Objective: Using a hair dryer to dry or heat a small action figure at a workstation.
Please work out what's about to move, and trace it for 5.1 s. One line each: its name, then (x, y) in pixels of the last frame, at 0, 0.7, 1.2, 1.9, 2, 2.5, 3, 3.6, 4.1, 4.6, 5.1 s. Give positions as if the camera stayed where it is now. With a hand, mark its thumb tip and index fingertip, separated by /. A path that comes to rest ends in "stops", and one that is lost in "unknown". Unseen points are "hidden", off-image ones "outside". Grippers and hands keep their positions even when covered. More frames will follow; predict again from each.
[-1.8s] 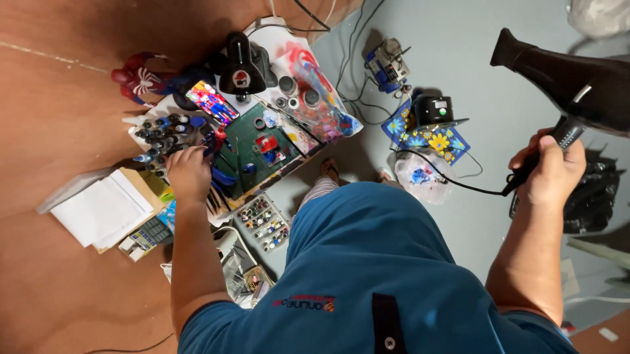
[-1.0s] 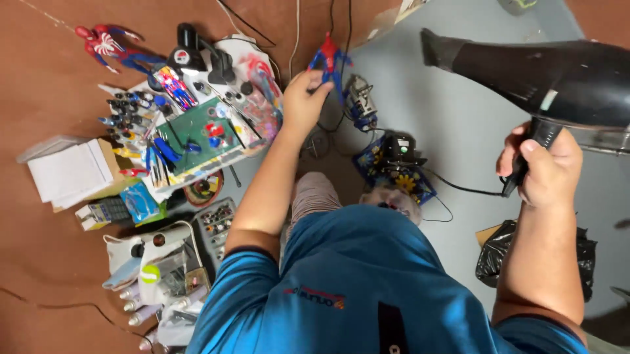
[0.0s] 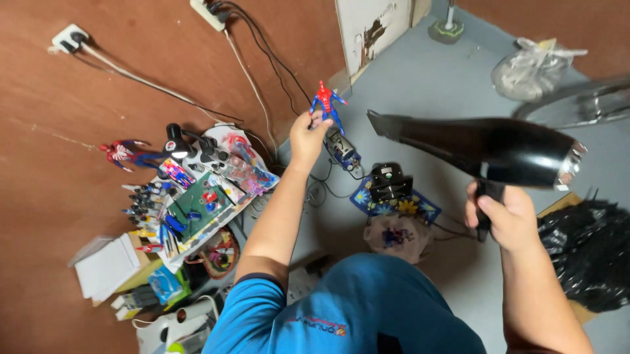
black hair dryer: (486, 149) (477, 156) (486, 138) (463, 149) (464, 150) (467, 147) (453, 152) (458, 141) (452, 141) (441, 145) (443, 144)
small red and blue action figure: (326, 105) (326, 150) (322, 163) (309, 148) (309, 145) (315, 149) (315, 149) (315, 152) (312, 153) stops
left hand: (329, 122)/(325, 118) (333, 169)/(326, 168) (330, 178)/(323, 177) (317, 166)/(309, 160) (318, 162)/(310, 158) (320, 164)/(312, 164) (319, 163)/(313, 164) (315, 167)/(310, 166) (311, 168)/(306, 168) (315, 166)/(307, 171) (316, 167)/(306, 175)
right hand: (481, 198)/(471, 193) (487, 210)/(477, 203) (507, 191)/(489, 184) (475, 200)/(462, 187) (475, 202)/(462, 188) (477, 200)/(464, 179) (471, 202)/(459, 184) (470, 195)/(458, 181) (465, 194)/(454, 180) (455, 192)/(446, 177) (456, 195)/(445, 178)

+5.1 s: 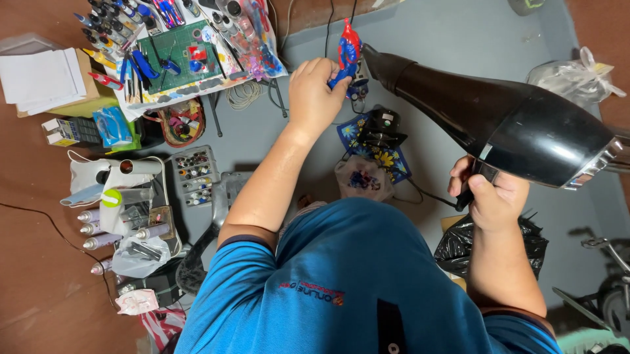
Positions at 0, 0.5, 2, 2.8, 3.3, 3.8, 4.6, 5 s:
black hair dryer: (495, 122) (496, 123) (514, 117) (512, 117) (502, 114) (505, 113) (508, 127) (503, 135)
small red and blue action figure: (348, 55) (346, 54) (343, 52) (339, 65) (343, 67) (346, 65) (308, 40) (298, 45)
left hand: (346, 79)/(332, 83) (345, 77)/(331, 81) (339, 76)/(335, 64) (328, 70)/(328, 67) (325, 66)/(331, 65) (336, 69)/(334, 67) (317, 61)/(316, 56) (311, 59)/(312, 47)
right hand: (475, 177)/(470, 156) (475, 179)/(469, 159) (493, 180)/(481, 158) (494, 179)/(484, 158) (493, 177)/(493, 141) (490, 176)/(482, 151) (489, 187)/(476, 166) (485, 192)/(471, 170)

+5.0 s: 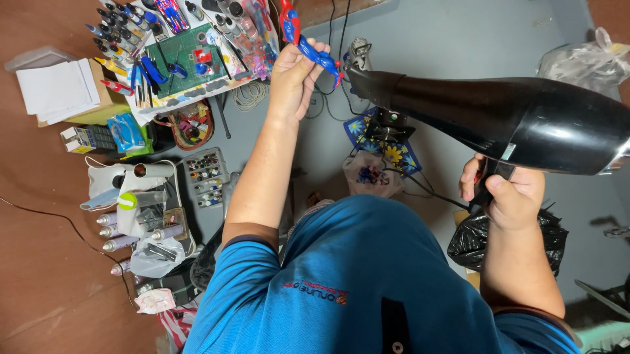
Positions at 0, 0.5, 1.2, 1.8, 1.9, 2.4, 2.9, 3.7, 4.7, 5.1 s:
black hair dryer: (509, 120) (512, 118) (516, 109) (521, 106) (522, 106) (517, 107) (511, 107) (508, 109) (504, 114) (500, 114)
small red and blue action figure: (298, 41) (293, 43) (304, 53) (306, 53) (305, 53) (287, 42) (293, 43) (289, 36) (306, 37) (319, 38)
left hand: (312, 54)/(313, 43) (308, 54)/(305, 49) (316, 60)/(312, 48) (320, 62)/(315, 49) (319, 60)/(316, 48) (308, 52)/(307, 37) (314, 55)/(314, 41) (300, 48)/(305, 48) (327, 55)/(316, 67) (337, 60)/(325, 69)
right hand: (492, 179)/(477, 158) (494, 178)/(478, 157) (496, 170)/(481, 151) (500, 167)/(484, 149) (501, 167)/(485, 148) (496, 168)/(480, 149) (491, 167)/(478, 148) (484, 168)/(469, 150) (480, 171)/(470, 151) (479, 170)/(468, 150)

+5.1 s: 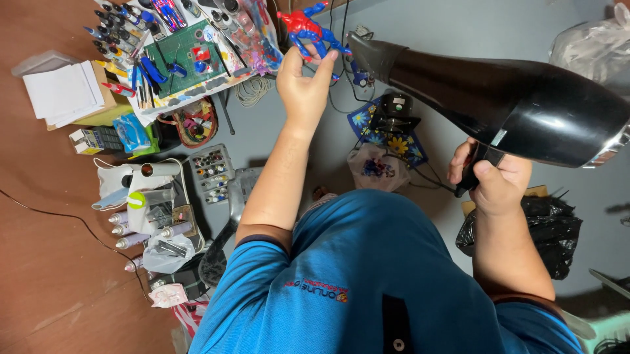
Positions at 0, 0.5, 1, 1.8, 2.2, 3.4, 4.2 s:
black hair dryer: (502, 104) (501, 103) (501, 102) (505, 103) (507, 105) (512, 116) (505, 115)
small red and blue action figure: (311, 31) (317, 37) (325, 39) (334, 41) (335, 40) (331, 48) (329, 61)
left hand: (331, 54)/(318, 63) (335, 60)/(316, 75) (335, 66)/(330, 64) (335, 70)/(335, 64) (336, 70)/(336, 64) (331, 68)/(337, 62) (336, 80)/(343, 71)
right hand: (480, 164)/(469, 142) (479, 164)/(468, 143) (480, 163)/(470, 142) (482, 164)/(474, 141) (484, 165)/(475, 142) (487, 172)/(469, 160) (481, 172)/(470, 154)

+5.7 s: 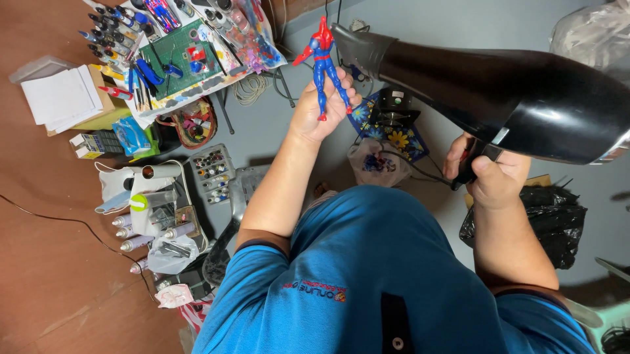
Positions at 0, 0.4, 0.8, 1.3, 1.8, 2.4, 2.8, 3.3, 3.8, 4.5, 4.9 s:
black hair dryer: (502, 98) (499, 100) (513, 104) (500, 98) (482, 100) (497, 96) (493, 98) (491, 97) (498, 98) (503, 106) (505, 104)
left hand: (332, 79)/(342, 76) (336, 84)/(346, 80) (312, 67)/(313, 57) (315, 69)/(312, 65) (320, 71)/(317, 65) (331, 78)/(327, 71) (333, 79)/(324, 78) (333, 79)/(324, 76) (329, 77)/(326, 72) (327, 75)/(321, 67) (326, 76)/(320, 69)
right hand: (477, 159)/(461, 144) (475, 161)/(462, 140) (496, 164)/(482, 147) (488, 160)/(477, 142) (474, 159)/(473, 129) (477, 160)/(469, 136) (476, 160)/(468, 137) (474, 161)/(466, 136) (478, 161)/(468, 142) (482, 165)/(469, 148) (483, 164)/(471, 143)

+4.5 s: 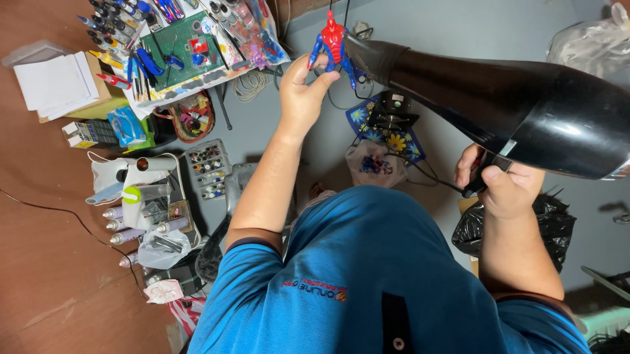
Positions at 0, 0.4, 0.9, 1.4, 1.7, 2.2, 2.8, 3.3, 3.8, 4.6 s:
black hair dryer: (510, 110) (511, 108) (518, 113) (521, 113) (524, 116) (525, 114) (526, 118) (525, 124) (522, 99) (524, 89)
small red and blue action figure: (334, 48) (333, 47) (337, 48) (338, 54) (338, 52) (338, 51) (340, 51) (338, 53) (303, 30) (295, 32)
left hand: (334, 72)/(328, 64) (334, 73)/(328, 66) (338, 79)/(329, 75) (345, 83)/(330, 84) (344, 83)/(329, 82) (346, 88)/(334, 82) (339, 87)/(332, 73) (336, 83)/(330, 70) (315, 65)/(302, 64) (301, 63)/(294, 62)
right hand: (487, 168)/(473, 152) (488, 167)/(475, 147) (492, 171)/(486, 136) (522, 182)/(505, 150) (525, 184)/(507, 150) (525, 183)/(508, 147) (531, 188)/(510, 152) (528, 186)/(499, 158) (526, 170)/(511, 125) (523, 161)/(505, 118)

